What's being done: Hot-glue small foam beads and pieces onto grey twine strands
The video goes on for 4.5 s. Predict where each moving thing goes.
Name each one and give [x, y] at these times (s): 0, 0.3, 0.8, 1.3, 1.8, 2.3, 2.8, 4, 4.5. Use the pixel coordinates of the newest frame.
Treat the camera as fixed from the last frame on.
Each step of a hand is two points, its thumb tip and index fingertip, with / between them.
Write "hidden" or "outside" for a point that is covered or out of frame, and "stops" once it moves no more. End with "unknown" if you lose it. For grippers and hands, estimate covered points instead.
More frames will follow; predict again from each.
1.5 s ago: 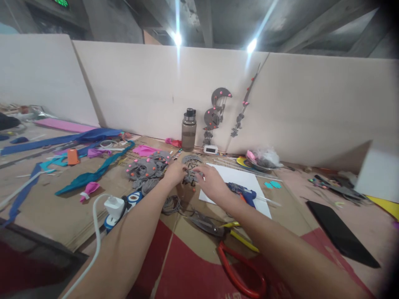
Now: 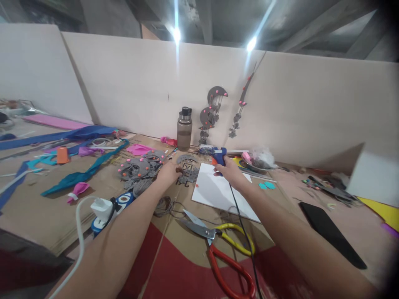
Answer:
blue hot glue gun: [219, 155] [208, 162] [205, 166] [207, 166] [206, 167] stops
right hand: [215, 165]/[215, 162] [205, 173]/[205, 168] [201, 174]/[202, 169] stops

